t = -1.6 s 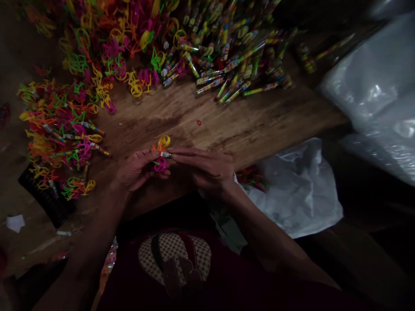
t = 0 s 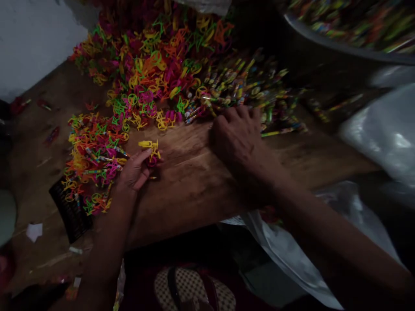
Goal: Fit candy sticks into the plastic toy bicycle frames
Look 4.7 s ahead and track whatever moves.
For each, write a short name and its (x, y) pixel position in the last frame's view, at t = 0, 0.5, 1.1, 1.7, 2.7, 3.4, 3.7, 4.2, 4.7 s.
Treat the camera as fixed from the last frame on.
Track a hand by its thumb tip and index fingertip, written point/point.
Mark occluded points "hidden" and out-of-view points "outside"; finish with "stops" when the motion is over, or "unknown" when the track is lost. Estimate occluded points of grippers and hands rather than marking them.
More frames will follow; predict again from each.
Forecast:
yellow toy bicycle with a pink wheel: (150, 151) (178, 161) (191, 164) (187, 159) (189, 165) (194, 177) (195, 178) (197, 180) (187, 186)
wrapped candy stick: hidden (213, 153) (218, 158) (224, 166) (218, 173) (215, 172) (206, 179) (207, 182) (194, 187)
left hand: (155, 149)/(155, 150) (184, 166)/(182, 166) (195, 170)/(188, 160) (190, 161)/(182, 159) (191, 167)/(188, 168) (201, 181)/(196, 179) (204, 184)/(198, 182) (208, 186)/(200, 188) (197, 189)/(188, 192)
right hand: (212, 129)/(211, 132) (214, 151)/(211, 148) (223, 157)/(219, 153) (209, 161)/(209, 163) (197, 173)/(197, 169) (216, 176)/(209, 168) (211, 183)/(207, 175) (210, 185)/(204, 180) (201, 193)/(192, 186)

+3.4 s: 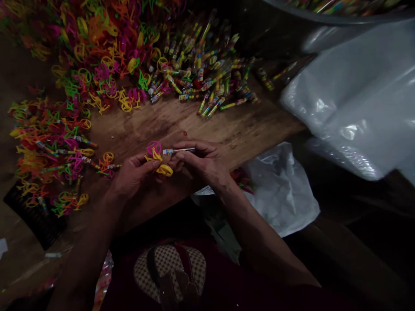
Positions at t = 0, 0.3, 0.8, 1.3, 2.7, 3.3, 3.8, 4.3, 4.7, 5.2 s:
yellow toy bicycle with a pink wheel: (159, 159) (158, 159) (161, 163) (154, 170) (109, 147) stops
wrapped candy stick: (176, 151) (170, 160) (173, 161) (163, 168) (115, 152) stops
yellow toy bicycle with a red wheel: hidden hidden hidden hidden (140, 143) (145, 141) (143, 140) (165, 155) (165, 163) (142, 143)
wrapped candy stick: hidden hidden hidden hidden (166, 146) (177, 137) (165, 138) (171, 141) (184, 128) (166, 145)
pink and orange toy bicycle piece: hidden hidden hidden hidden (146, 141) (146, 133) (136, 139) (158, 149) (175, 133) (162, 139)
left hand: (163, 162)/(162, 161) (166, 164)/(164, 164) (171, 166)/(166, 169) (163, 171)/(156, 176) (136, 165)/(142, 159) (141, 135)/(138, 121) (146, 145)/(139, 146) (165, 162)/(156, 157) (164, 165)/(159, 159) (143, 147)/(143, 148)
right hand: (176, 154)/(171, 148) (173, 162)/(170, 156) (173, 164)/(169, 161) (167, 174)/(157, 168) (170, 150)/(166, 144) (173, 143)/(171, 138) (159, 139)/(157, 138) (165, 150)/(159, 149) (172, 139)/(171, 137) (167, 146)/(158, 141)

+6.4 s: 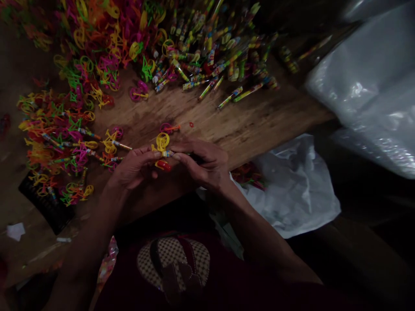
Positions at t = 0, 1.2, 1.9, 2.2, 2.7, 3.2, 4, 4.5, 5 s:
yellow toy bicycle with a red wheel: (162, 151) (111, 154) stops
wrapped candy stick: (168, 154) (124, 153) stops
pink and yellow toy bicycle piece: (139, 91) (138, 95) (172, 129) (176, 134) stops
yellow toy bicycle with two red wheels: hidden hidden (123, 111) (148, 119) (142, 116) (138, 134) (133, 118) (150, 140) (159, 140)
wrapped candy stick: hidden hidden hidden hidden hidden (173, 127) (157, 132) (159, 143) (168, 141)
left hand: (166, 157)/(164, 155) (98, 113)/(99, 111) (120, 107)/(115, 106) (142, 116)/(135, 117) (133, 113)/(134, 111) (132, 110)/(140, 106) (142, 110)/(137, 108) (154, 141)/(150, 131) (161, 143)/(159, 130)
right hand: (174, 156)/(166, 155) (143, 97)/(144, 99) (169, 136)/(164, 138) (189, 97)/(185, 101) (186, 82)/(184, 86) (178, 134)/(170, 126) (162, 138)/(155, 132) (163, 144)/(159, 142) (173, 142)/(167, 140)

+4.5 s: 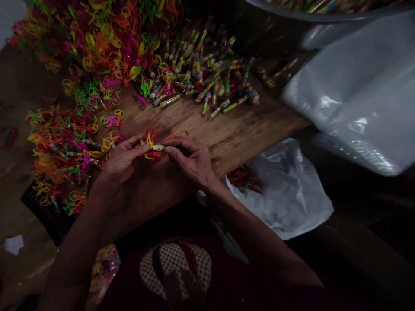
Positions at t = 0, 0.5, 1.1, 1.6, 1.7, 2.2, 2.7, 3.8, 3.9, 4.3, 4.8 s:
pink and orange toy bicycle piece: (169, 138) (169, 138) (169, 138) (169, 138) (169, 138) (169, 138) (169, 138) (169, 138) (169, 138) (206, 121) hidden
pink and yellow toy bicycle piece: (174, 140) (174, 140) (174, 140) (174, 140) (174, 140) (174, 140) (174, 140) (218, 142) (222, 142) (255, 149) (302, 159)
yellow toy bicycle with two red wheels: (151, 146) (159, 146) (161, 152) (165, 154) (166, 154) (167, 160) (121, 165) hidden hidden hidden hidden
wrapped candy stick: (160, 148) (166, 147) (167, 151) (171, 153) (172, 154) (173, 160) (132, 167) (128, 170) stops
pink toy bicycle with lime wheels: hidden hidden hidden hidden hidden hidden hidden (121, 103) (128, 107) (158, 125) (159, 130)
left hand: (155, 147)/(151, 138) (161, 148)/(158, 137) (162, 155)/(162, 145) (168, 156)/(165, 147) (168, 157)/(165, 148) (171, 162)/(167, 151) (122, 167)/(118, 157) (123, 112)/(123, 99) unknown
right hand: (163, 149)/(159, 148) (172, 147)/(167, 146) (174, 151)/(167, 151) (176, 153)/(169, 153) (178, 153)/(170, 153) (177, 162)/(170, 165) (175, 152)/(167, 150) (232, 133)/(218, 137) (234, 134)/(222, 139) (202, 120)/(204, 123) (274, 157)/(275, 161)

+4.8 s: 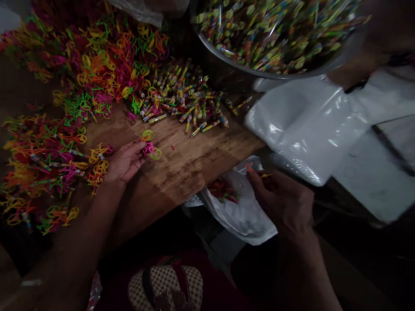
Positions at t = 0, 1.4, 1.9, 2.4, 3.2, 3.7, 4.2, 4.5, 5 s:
pink toy bicycle with lime wheels: (150, 146) (172, 160) (160, 152) (157, 159) (162, 169) (160, 173) (93, 179) hidden hidden
wrapped candy stick: hidden hidden hidden (165, 158) (167, 168) (165, 172) (110, 181) hidden hidden
left hand: (146, 144)/(146, 143) (175, 160)/(170, 158) (161, 153)/(160, 153) (156, 161)/(156, 160) (162, 170)/(162, 169) (162, 175)/(161, 177) (98, 179)/(92, 175) (88, 152)/(87, 146) (107, 117)/(102, 114)
right hand: (245, 173)/(246, 177) (177, 143)/(173, 150) (188, 132)/(187, 133) (174, 161)/(166, 160) (183, 176)/(172, 172) (179, 181)/(164, 180) (186, 127)/(183, 129) (174, 134)/(171, 131) (177, 138)/(172, 134)

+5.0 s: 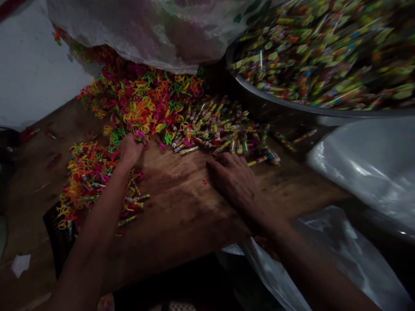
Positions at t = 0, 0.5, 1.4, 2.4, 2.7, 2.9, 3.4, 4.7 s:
green toy bicycle with yellow and pink wheels: (140, 136) (178, 177) (174, 167) (186, 177) (183, 182) (181, 184) (184, 186) (188, 191)
wrapped candy stick: hidden (216, 186) (205, 177) (209, 176) (209, 181) (206, 179) (205, 171) (213, 184)
left hand: (143, 144)/(140, 141) (170, 175)/(169, 172) (168, 163)/(169, 158) (186, 182)/(182, 169) (184, 185)/(183, 180) (184, 186)/(182, 184) (191, 188)/(186, 189) (187, 195)/(186, 187)
right hand: (212, 170)/(206, 165) (214, 188)/(210, 184) (208, 185)/(207, 178) (197, 176)/(197, 182) (189, 177)/(198, 187) (183, 178)/(191, 183) (187, 169)/(190, 171) (199, 183)/(197, 183)

